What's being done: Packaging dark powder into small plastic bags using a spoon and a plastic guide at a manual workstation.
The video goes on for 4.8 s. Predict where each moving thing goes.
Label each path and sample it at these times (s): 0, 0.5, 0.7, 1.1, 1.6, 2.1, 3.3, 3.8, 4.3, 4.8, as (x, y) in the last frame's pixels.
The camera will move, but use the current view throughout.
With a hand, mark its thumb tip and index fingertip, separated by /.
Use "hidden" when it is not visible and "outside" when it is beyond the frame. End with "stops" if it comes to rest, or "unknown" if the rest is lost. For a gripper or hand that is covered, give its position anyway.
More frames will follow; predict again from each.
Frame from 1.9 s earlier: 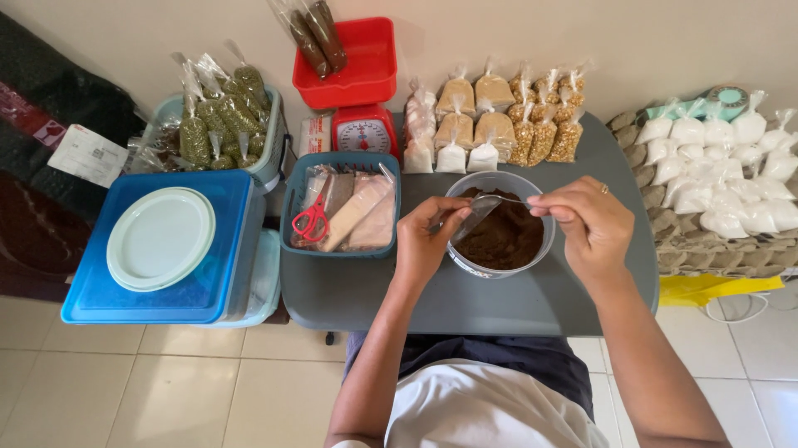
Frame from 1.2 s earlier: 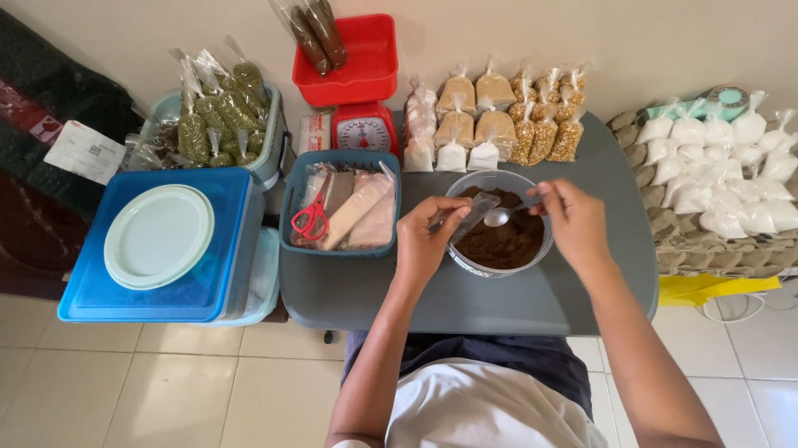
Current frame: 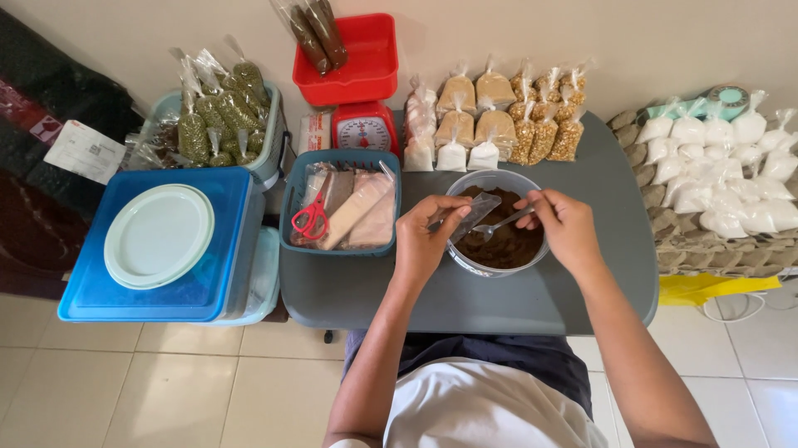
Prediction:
metal spoon: (505, 221) (554, 217) (555, 217) (554, 218) (566, 198) (548, 187) (527, 187) (495, 195) (473, 196) (449, 203)
narrow clear plastic bag with dark powder: (469, 220) (471, 222) (471, 222) (472, 222) (477, 225) (480, 226) (481, 220) (463, 218) (445, 224) (434, 227)
left hand: (465, 208)/(466, 203) (468, 211)/(470, 203) (471, 212)/(471, 204) (470, 212)/(470, 204) (474, 219)/(475, 207) (478, 220)/(481, 210) (484, 206)/(483, 195) (470, 197)/(466, 181) (447, 188)/(448, 177) (433, 193)/(435, 185)
right hand: (531, 195)/(517, 210) (595, 194)/(574, 203) (594, 193)/(573, 203) (593, 193)/(572, 205) (627, 168)/(601, 181) (607, 150)/(584, 166) (557, 149)/(538, 168) (499, 179)/(500, 193) (488, 195)/(483, 197) (491, 210)/(481, 204)

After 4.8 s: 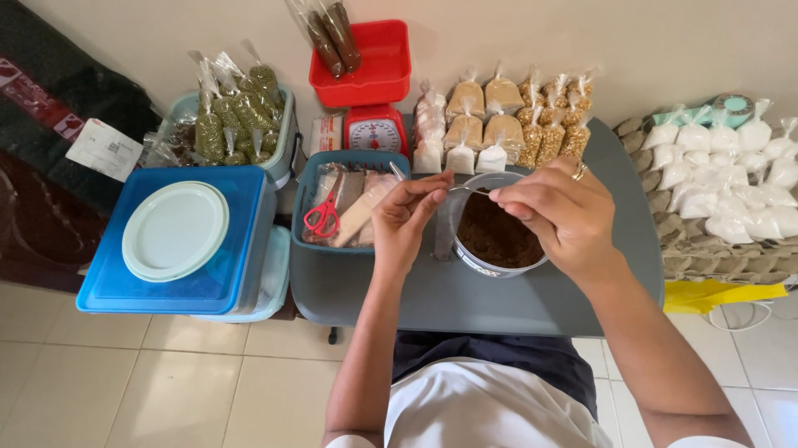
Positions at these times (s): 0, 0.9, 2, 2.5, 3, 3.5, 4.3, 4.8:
metal spoon: (473, 190) (541, 185) (530, 222) stops
narrow clear plastic bag with dark powder: (446, 224) (459, 226) (442, 227) (429, 230) (437, 205) (439, 209) (428, 217) (426, 204)
left hand: (446, 191)/(448, 184) (465, 208)/(460, 192) (454, 199)/(441, 173) (443, 260)/(430, 225) (449, 263)/(445, 239) (452, 270)/(443, 239) (433, 265)/(430, 263) (437, 225)/(426, 221)
right hand: (504, 206)/(494, 201) (634, 183)/(604, 182) (441, 238)/(449, 217) (436, 227)/(438, 223) (432, 169)/(432, 167) (440, 164)/(440, 158) (432, 212)/(439, 205) (414, 209)/(440, 203)

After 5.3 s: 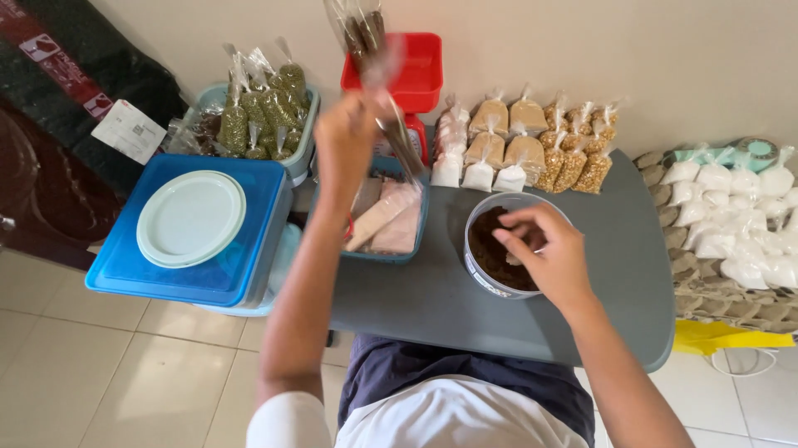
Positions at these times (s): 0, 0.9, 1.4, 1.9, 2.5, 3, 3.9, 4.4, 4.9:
narrow clear plastic bag with dark powder: (390, 118) (353, 47) (352, 46) (365, 40) (369, 38) (382, 37) (361, 37) stops
left hand: (382, 106)/(380, 119) (336, 23)/(337, 32) (319, 10)/(335, 27) (343, 10)/(349, 9) outside outside outside outside (356, 9)/(348, 3)
right hand: (496, 236)/(504, 224) (610, 269)/(605, 268) (602, 273)/(597, 270) (602, 272)/(597, 270) (603, 273)/(597, 271) (602, 274)/(596, 271) (602, 273)/(596, 270) (640, 253)/(635, 255) (436, 86)/(445, 58)

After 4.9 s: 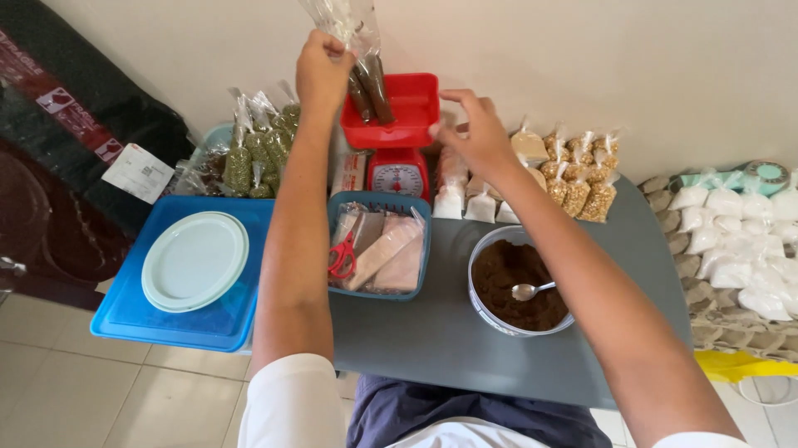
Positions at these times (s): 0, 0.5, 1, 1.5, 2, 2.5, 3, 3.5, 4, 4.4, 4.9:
narrow clear plastic bag with dark powder: (355, 81) (356, 86) (361, 83) (411, 67) (636, 157) (621, 229) (611, 232) (607, 221) (597, 216) stops
bunch of filled dark powder bags: (373, 85) (372, 85) (371, 83) (419, 62) (646, 161) (627, 232) (617, 233) (624, 224) (617, 216) stops
red plastic scale tray: (391, 111) (393, 112) (393, 109) (455, 88) (675, 200) (640, 267) stops
left hand: (351, 54)/(344, 49) (341, 52)/(352, 39) (344, 56)/(351, 41) (378, 45)/(382, 24) (621, 143)/(610, 104) (640, 201)/(641, 174) (630, 207)/(640, 203) (610, 179)/(625, 176) (592, 174)/(604, 161) (637, 218)/(585, 194) (614, 187)/(599, 183)
right hand: (430, 127)/(439, 99) (422, 147)/(432, 141) (424, 143)/(431, 136) (492, 135)/(501, 127) (703, 265)/(720, 255) (658, 319)/(671, 312) (662, 317)/(690, 296) (632, 282)/(649, 260) (588, 257)/(599, 244) stops

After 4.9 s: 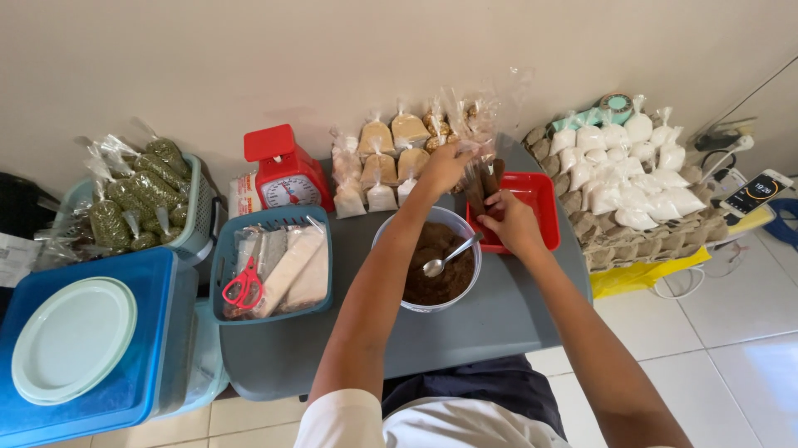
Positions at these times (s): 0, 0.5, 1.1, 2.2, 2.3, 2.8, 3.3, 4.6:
left hand: (478, 150)/(470, 148) (475, 164)/(456, 157) (461, 151)/(454, 142) (459, 148)/(439, 124) (458, 151)/(435, 124) (404, 175)/(396, 172) (332, 250)/(323, 237) (297, 271)/(278, 249)
right hand: (480, 219)/(487, 204) (481, 222)/(486, 205) (497, 142)/(491, 109) (500, 177)/(505, 164) (509, 189)/(512, 176) (509, 226)/(513, 223) (533, 237)/(524, 228) (311, 222)/(311, 206)

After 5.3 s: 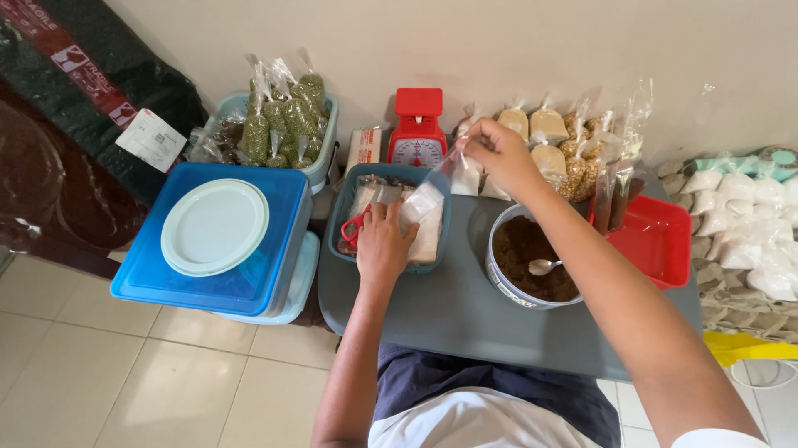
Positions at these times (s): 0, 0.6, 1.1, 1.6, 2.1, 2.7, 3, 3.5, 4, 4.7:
empty narrow clear plastic bag: (435, 184) (489, 221) (512, 261) (509, 260) (513, 259) (483, 265) (510, 265) (504, 269) (490, 276) (494, 271)
left hand: (415, 228)/(400, 205) (430, 225)/(415, 192) (461, 278)/(460, 274) (419, 268)/(427, 267) (420, 273)/(431, 272) (396, 279)/(383, 273) (391, 277)/(383, 266) (502, 282)/(504, 261) (490, 284)/(489, 266) (495, 276)/(492, 263)
right hand: (462, 146)/(460, 142) (494, 207)/(492, 213) (563, 249)/(577, 243) (586, 253)/(593, 243) (598, 250)/(599, 240) (561, 263)/(566, 242) (532, 272)/(538, 247) (511, 276)/(513, 255) (509, 273)/(509, 249) (503, 273)/(505, 250)

